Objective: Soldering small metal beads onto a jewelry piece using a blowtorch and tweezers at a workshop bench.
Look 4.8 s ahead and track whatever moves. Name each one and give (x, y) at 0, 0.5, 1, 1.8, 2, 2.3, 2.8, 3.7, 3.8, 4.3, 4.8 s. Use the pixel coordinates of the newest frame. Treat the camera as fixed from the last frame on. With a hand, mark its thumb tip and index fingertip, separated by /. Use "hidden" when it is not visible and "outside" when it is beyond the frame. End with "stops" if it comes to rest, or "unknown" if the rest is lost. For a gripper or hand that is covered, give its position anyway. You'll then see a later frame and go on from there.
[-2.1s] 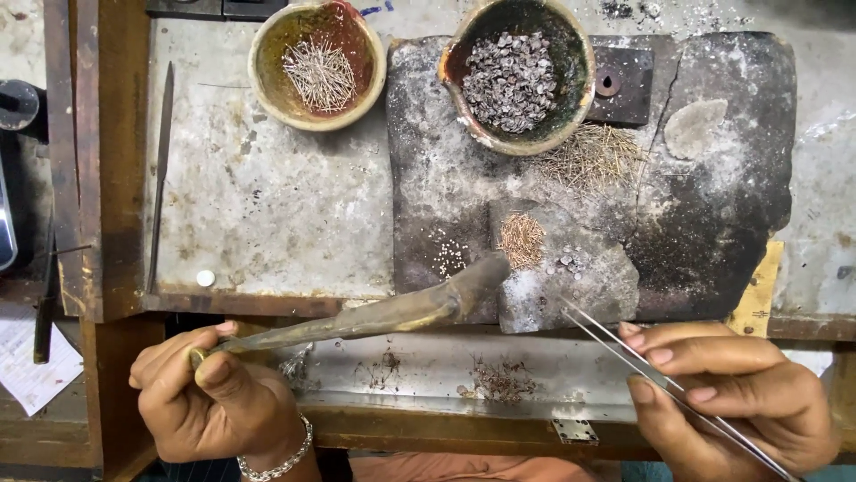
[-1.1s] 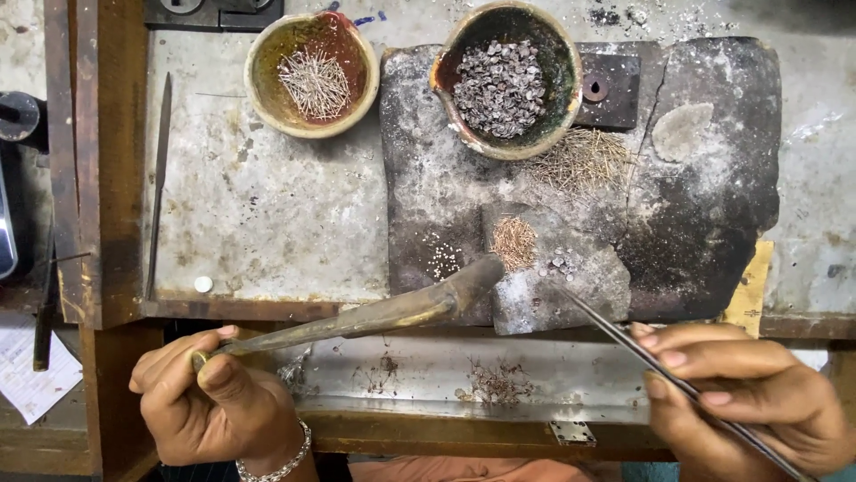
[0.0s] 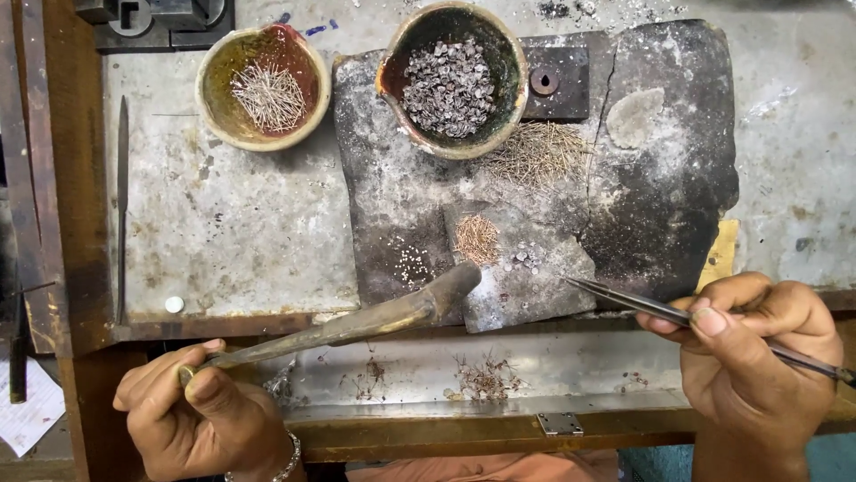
brass blowtorch: (345, 325) (347, 328) (349, 325) (352, 327) (352, 328) (351, 328) (350, 331) (385, 322) (378, 324) (379, 347) (372, 345)
steel tweezers: (709, 328) (709, 331) (708, 346) (681, 335) (682, 338) (645, 379) (642, 381) (635, 392) (652, 383) (633, 374) (636, 374)
left hand: (193, 372)/(191, 369) (192, 378)/(192, 372) (198, 370)/(197, 364) (201, 368)/(199, 361) (203, 368)/(200, 358) (199, 370)/(197, 363) (198, 370)/(196, 363) (255, 357)/(240, 350) (241, 361)/(234, 354) (237, 370)/(228, 359) (225, 368)/(225, 357)
right hand: (708, 315)/(741, 337) (697, 328)/(743, 339) (683, 342)/(720, 347) (662, 333)/(694, 329) (658, 341)/(701, 340) (630, 382)/(665, 406) (625, 388)/(657, 403) (625, 404)/(661, 415) (630, 383)/(665, 402) (617, 377)/(648, 393) (618, 376)/(654, 388)

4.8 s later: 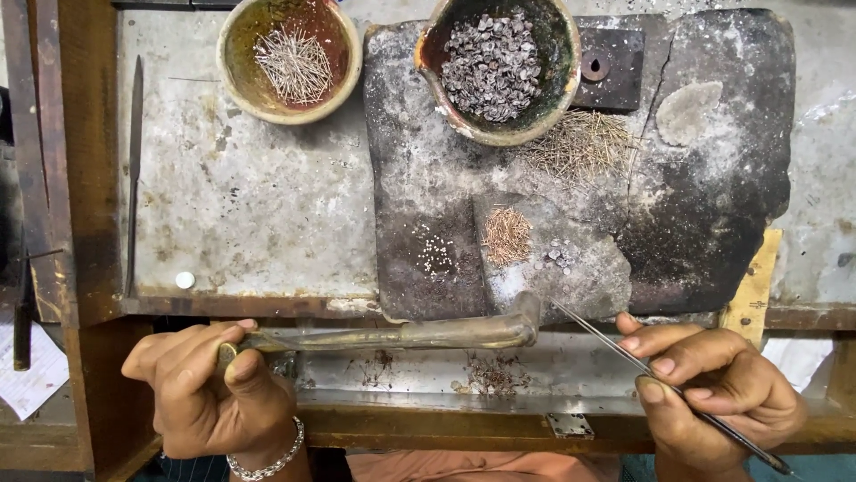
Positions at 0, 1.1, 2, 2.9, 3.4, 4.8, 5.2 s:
brass blowtorch: (391, 336) (395, 334) (397, 332) (364, 322) (361, 321) (395, 318) (396, 318)
steel tweezers: (669, 386) (669, 387) (674, 392) (667, 386) (675, 389) (760, 324) (756, 338)
left hand: (240, 352)/(238, 339) (245, 351)/(241, 336) (249, 348)/(242, 331) (211, 346)/(209, 334) (205, 350)/(203, 335) (253, 339)/(247, 326) (253, 342)/(247, 326)
right hand: (648, 385)/(688, 402) (648, 391)/(686, 401) (648, 394)/(686, 398) (645, 395)/(688, 399) (650, 388)/(690, 401) (754, 309)/(792, 333) (746, 328)/(790, 347)

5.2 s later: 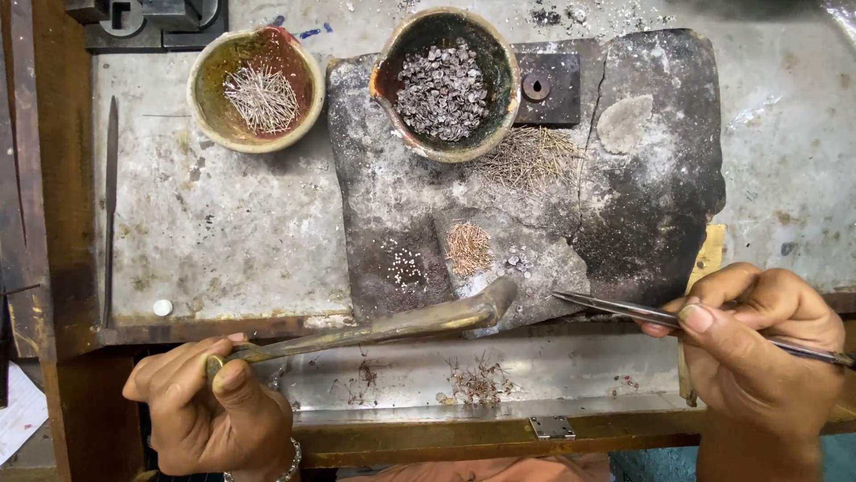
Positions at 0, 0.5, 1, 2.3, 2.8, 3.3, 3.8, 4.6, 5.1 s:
brass blowtorch: (369, 332) (372, 330) (379, 338) (384, 350) (362, 344) (360, 340) (359, 337) (354, 337) (346, 339)
steel tweezers: (704, 327) (710, 314) (709, 332) (655, 369) (659, 356) (658, 393) (665, 380) (676, 347) (681, 275)
left hand: (227, 363)/(223, 349) (233, 360)/(230, 348) (238, 358)/(233, 350) (242, 370)/(237, 357) (211, 368)/(208, 358) (212, 369)/(205, 361) (212, 368)/(207, 357) (203, 374)/(199, 362) (193, 385)/(191, 370)
right hand: (694, 318)/(733, 333) (698, 307)/(745, 321) (695, 347)/(739, 345) (647, 382)/(681, 389) (654, 362)/(683, 367) (655, 400)/(691, 400) (653, 370)/(682, 375) (630, 343)/(641, 382) (607, 275)/(677, 289)

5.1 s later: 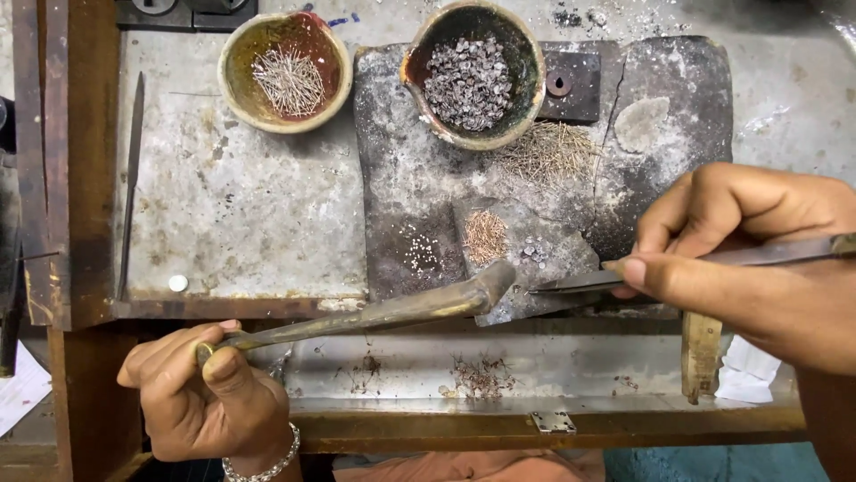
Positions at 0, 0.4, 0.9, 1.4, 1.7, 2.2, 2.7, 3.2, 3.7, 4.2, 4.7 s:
brass blowtorch: (364, 319) (363, 316) (355, 313) (380, 316) (382, 315) (373, 317) (383, 307) (377, 310) stops
steel tweezers: (698, 265) (697, 286) (707, 258) (722, 300) (722, 281) (719, 264) (697, 331) (680, 322) (681, 320) (678, 323) (676, 326)
left hand: (217, 352)/(212, 340) (220, 345)/(212, 333) (213, 352)/(208, 338) (243, 340)/(238, 330) (249, 338)/(242, 328) (234, 338)/(229, 329) (248, 324)/(242, 320) (241, 335)/(233, 326) (240, 333)/(234, 325) (237, 334)/(229, 326) (233, 334)/(227, 329)
right hand: (625, 264)/(694, 278) (648, 285)/(707, 295) (628, 261)/(693, 268) (687, 298)/(753, 306) (694, 282)/(730, 286) (679, 262)/(739, 268) (687, 337)/(714, 335) (666, 322)/(698, 322) (670, 318)/(697, 318) (671, 321)/(699, 322) (671, 324)/(701, 325)

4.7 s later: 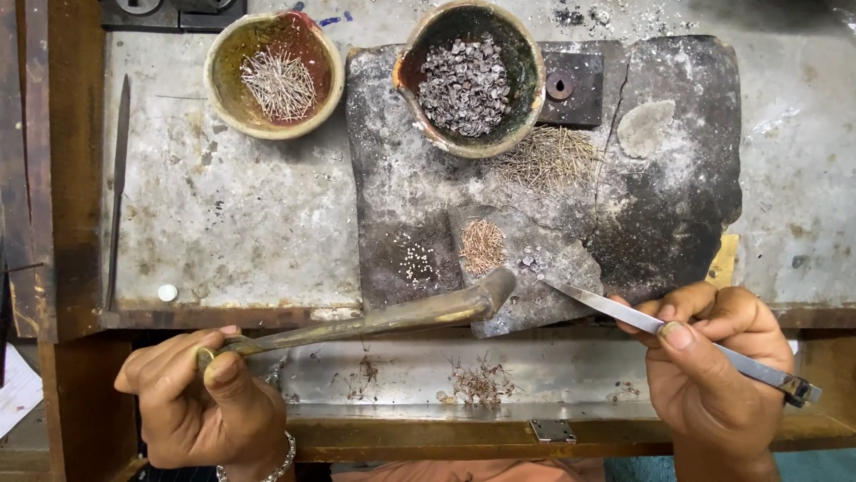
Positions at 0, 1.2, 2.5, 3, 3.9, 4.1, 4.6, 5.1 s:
brass blowtorch: (365, 324) (410, 325) (405, 336) (408, 335) (409, 335) (409, 334) (386, 332) (381, 336)
steel tweezers: (679, 337) (675, 365) (667, 374) (668, 375) (667, 378) (666, 377) (663, 375) (670, 379)
left hand: (218, 352)/(214, 344) (273, 345)/(261, 335) (267, 352)/(259, 340) (273, 351)/(263, 337) (274, 350)/(264, 336) (274, 349)/(263, 336) (247, 353)/(240, 340) (242, 359)/(233, 346)
right hand: (674, 335)/(706, 338) (661, 374)/(696, 378) (654, 385)/(693, 391) (653, 388)/(692, 392) (652, 387)/(692, 392) (653, 388)/(693, 392) (654, 388)/(694, 392) (662, 393)/(705, 397)

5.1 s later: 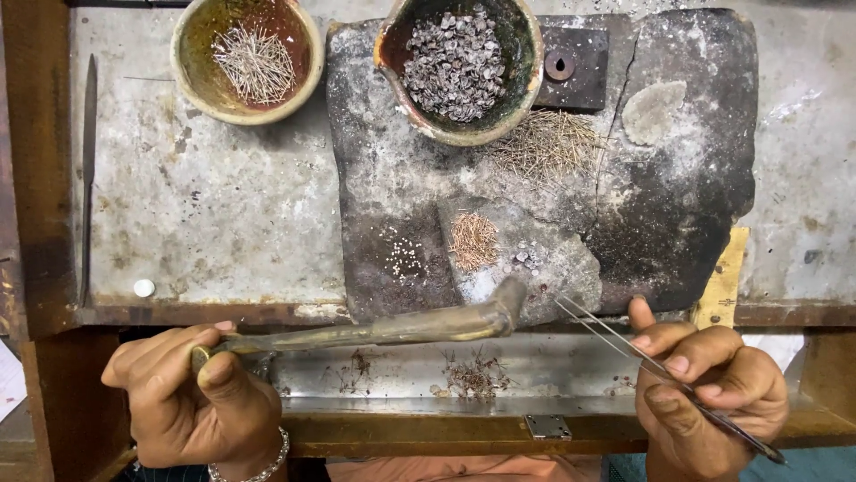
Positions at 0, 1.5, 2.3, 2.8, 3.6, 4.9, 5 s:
brass blowtorch: (368, 333) (387, 340) (382, 338) (328, 314) (370, 315) (379, 348) (386, 353)
steel tweezers: (671, 382) (658, 398) (652, 403) (618, 400) (620, 402) (664, 388) (667, 390)
left hand: (216, 360)/(211, 344) (236, 349)/(231, 336) (230, 357)/(227, 342) (158, 369)/(158, 352) (217, 354)/(210, 345) (229, 360)/(224, 345) (233, 363)/(228, 346)
right hand: (662, 396)/(708, 402) (644, 405)/(687, 414) (631, 419)/(676, 415) (597, 420)/(635, 419) (614, 412)/(670, 454) (652, 392)/(696, 408) (655, 392)/(700, 409)

